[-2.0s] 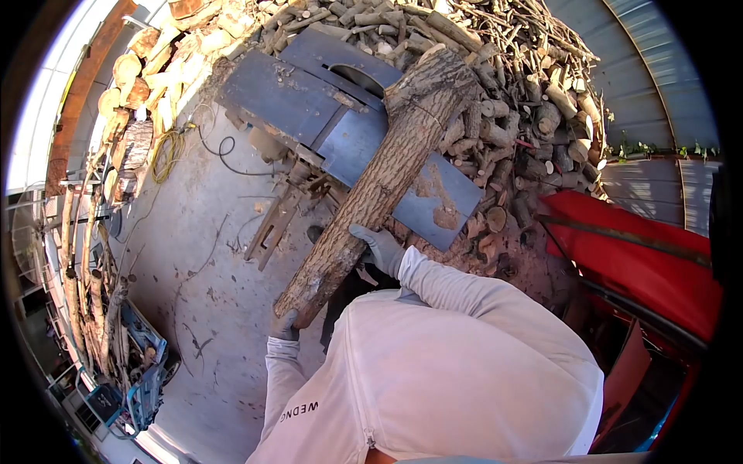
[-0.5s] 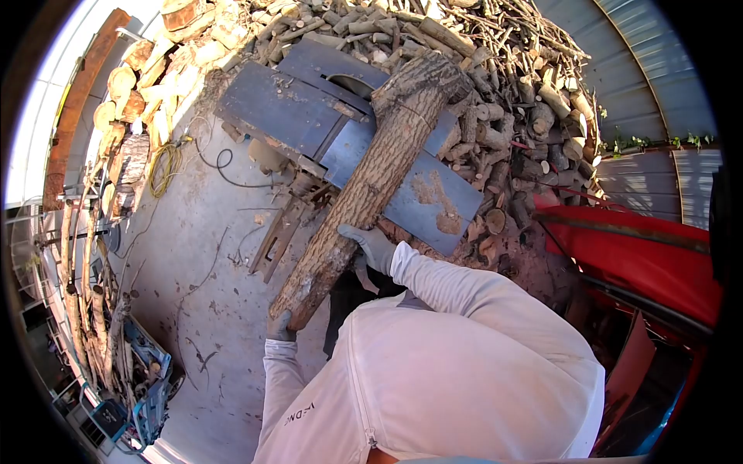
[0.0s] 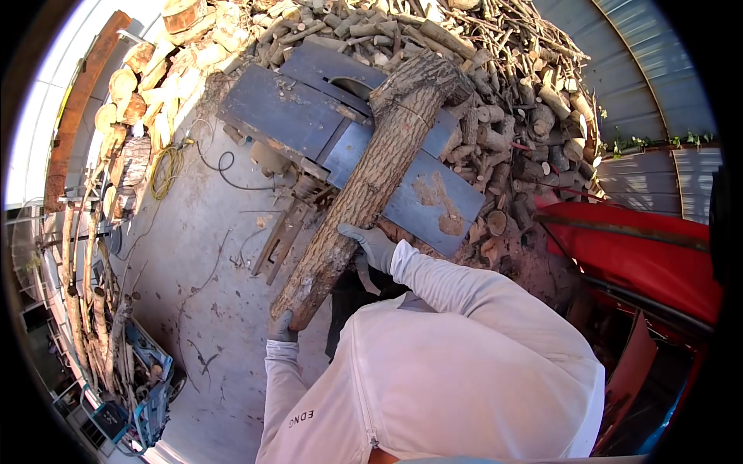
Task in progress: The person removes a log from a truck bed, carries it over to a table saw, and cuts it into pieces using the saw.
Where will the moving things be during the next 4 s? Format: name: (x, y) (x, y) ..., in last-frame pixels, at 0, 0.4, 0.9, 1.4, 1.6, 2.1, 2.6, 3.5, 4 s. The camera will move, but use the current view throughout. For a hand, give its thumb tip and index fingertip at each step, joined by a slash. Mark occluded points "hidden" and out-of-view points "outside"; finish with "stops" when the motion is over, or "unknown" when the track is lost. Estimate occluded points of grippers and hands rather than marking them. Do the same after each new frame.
thick bark-covered log: (371, 189) (374, 193) (388, 211) (382, 205) (382, 203) (380, 200) (376, 197) (367, 193) (364, 190)
left hand: (289, 313)/(284, 295) (306, 327)/(297, 297) (323, 336)/(304, 308) (317, 329)/(305, 299) (316, 327)/(307, 299) (311, 323)/(303, 295) (308, 321)/(294, 296) (301, 316)/(289, 292) (300, 314)/(289, 290)
right hand: (342, 227)/(339, 228) (351, 232)/(347, 229) (370, 245)/(363, 240) (365, 237)/(359, 236) (364, 236)/(360, 236) (358, 233)/(356, 235) (353, 229)/(352, 232) (345, 225)/(344, 226) (344, 225)/(345, 226)

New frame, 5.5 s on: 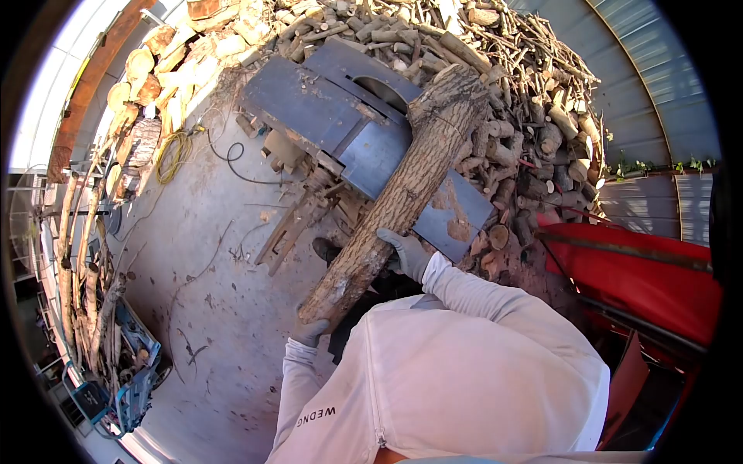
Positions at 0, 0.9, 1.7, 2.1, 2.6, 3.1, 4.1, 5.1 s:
thick bark-covered log: (398, 203) (403, 207) (399, 197) (392, 195) (387, 190) (383, 188) (373, 184) (367, 180)
left hand: (326, 323)/(319, 295) (329, 327)/(312, 298) (325, 320)/(316, 291) (319, 317)/(306, 287) (314, 311)/(313, 282) (312, 309)/(308, 279) (302, 301)/(300, 272) (294, 295)/(292, 266)
right hand: (380, 231)/(375, 233) (384, 237)/(380, 234) (379, 228)/(374, 227) (373, 224)/(370, 223) (367, 218)/(364, 220) (364, 215)/(361, 219) (353, 206)/(353, 213) (347, 202)/(348, 205)

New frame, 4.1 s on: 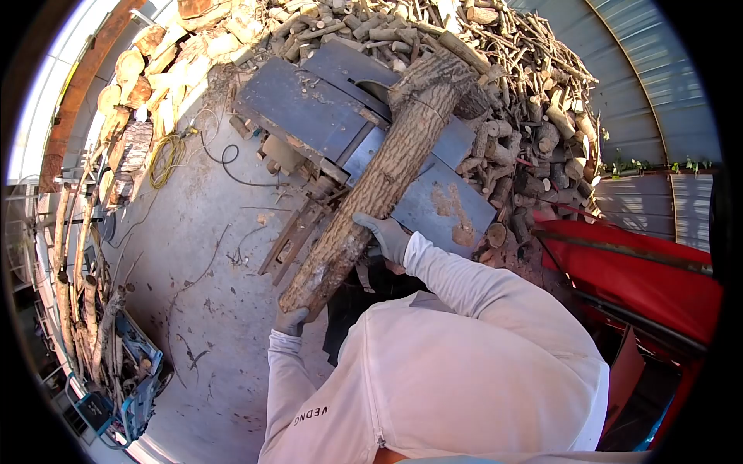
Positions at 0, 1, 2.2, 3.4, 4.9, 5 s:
thick bark-covered log: (375, 191) (369, 188) (362, 187) (393, 206) (404, 287) (404, 289)
left hand: (307, 312)/(303, 281) (299, 306)/(295, 275) (292, 302)/(292, 274) (327, 330)/(303, 300) (293, 432)/(235, 396) (280, 430)/(228, 389)
right hand: (356, 216)/(355, 221) (350, 211)/(349, 212) (343, 206)/(341, 211) (380, 227)/(371, 226) (412, 318)/(368, 302) (405, 330)/(367, 311)

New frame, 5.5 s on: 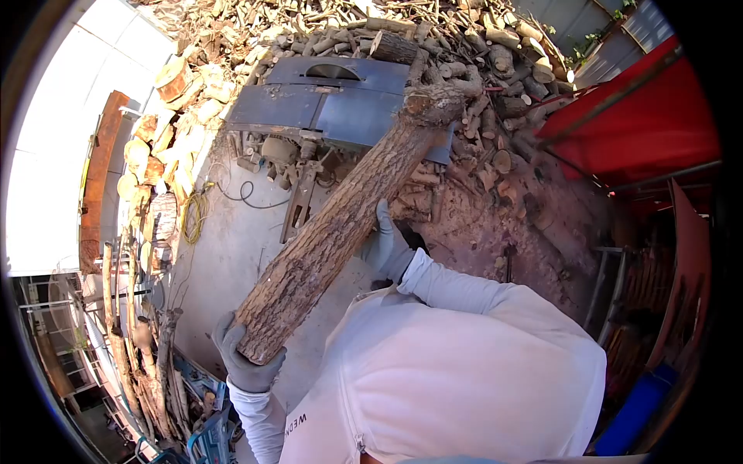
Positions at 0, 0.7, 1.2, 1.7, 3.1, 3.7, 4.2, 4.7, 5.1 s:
thick bark-covered log: (346, 215) (330, 257) (399, 188) (398, 188) (361, 105) (347, 103) (341, 101) (337, 102) (332, 103)
left hand: (277, 349)/(240, 328) (285, 358)/(236, 331) (348, 296)/(310, 265) (338, 296)/(303, 263) (317, 181)/(335, 180) (304, 176)/(325, 171) (299, 177)/(320, 172) (294, 179)/(314, 174) (291, 179)/(312, 175)
right hand: (386, 199)/(354, 195) (383, 208)/(353, 203) (448, 145)/(422, 137) (415, 165)/(409, 162) (341, 142)/(345, 145) (329, 141)/(336, 147) (320, 138)/(328, 144) (315, 141)/(324, 145) (311, 139)/(323, 147)

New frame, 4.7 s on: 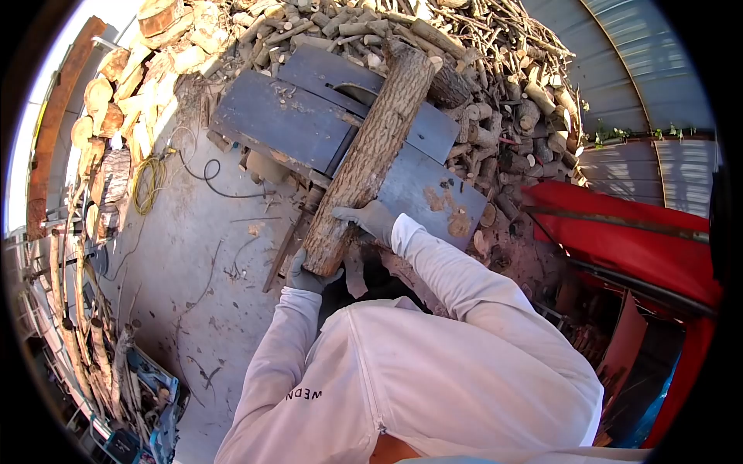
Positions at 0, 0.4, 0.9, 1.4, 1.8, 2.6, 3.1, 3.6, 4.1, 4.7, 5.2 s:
thick bark-covered log: (371, 158) (364, 157) (358, 153) (357, 152) (366, 155) (409, 185) (418, 185) (427, 191) (415, 183) (400, 176) (389, 171)
right hand: (336, 213)/(340, 210) (331, 209)/(337, 211) (323, 207)/(332, 207) (321, 205)/(329, 205) (332, 209)/(337, 208) (395, 249)/(411, 236) (402, 242)/(390, 227) (411, 241)/(405, 236) (389, 231)/(386, 226) (370, 226)/(368, 224) (360, 220)/(360, 223)

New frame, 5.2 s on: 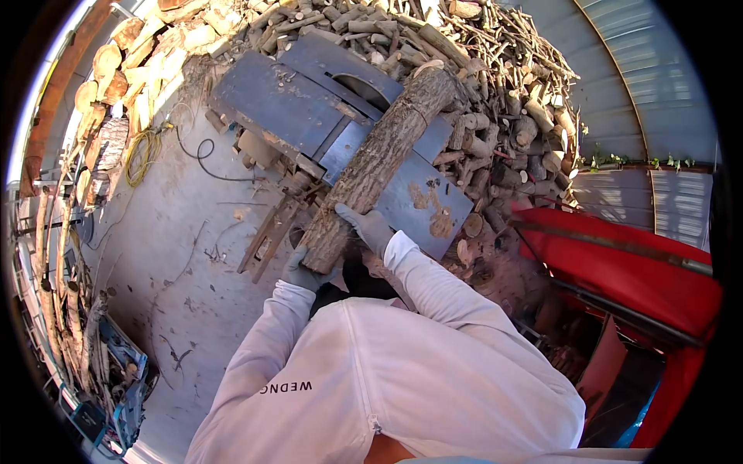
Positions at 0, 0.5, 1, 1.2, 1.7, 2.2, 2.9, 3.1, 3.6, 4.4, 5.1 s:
thick bark-covered log: (376, 162) (368, 158) (360, 154) (359, 152) (335, 168) (391, 212) (435, 200) (421, 195) (416, 191) (411, 187) (409, 133)
left hand: (301, 248)/(320, 233) (292, 242)/(313, 227) (283, 234)/(304, 222) (282, 233)/(302, 220) (282, 241)/(296, 227) (349, 286)/(355, 264) (394, 252)/(402, 241) (367, 240)/(379, 235) (355, 231)/(366, 229) (339, 241)/(344, 241) (387, 188)/(361, 182)
right hand: (341, 207)/(342, 212) (332, 201)/(336, 212) (323, 196)/(332, 206) (320, 193)/(330, 206) (314, 195)/(318, 203) (385, 241)/(386, 234) (425, 265)/(431, 239) (428, 294)/(433, 275) (461, 330)/(470, 322) (470, 135)/(472, 127) (456, 84)/(448, 88)

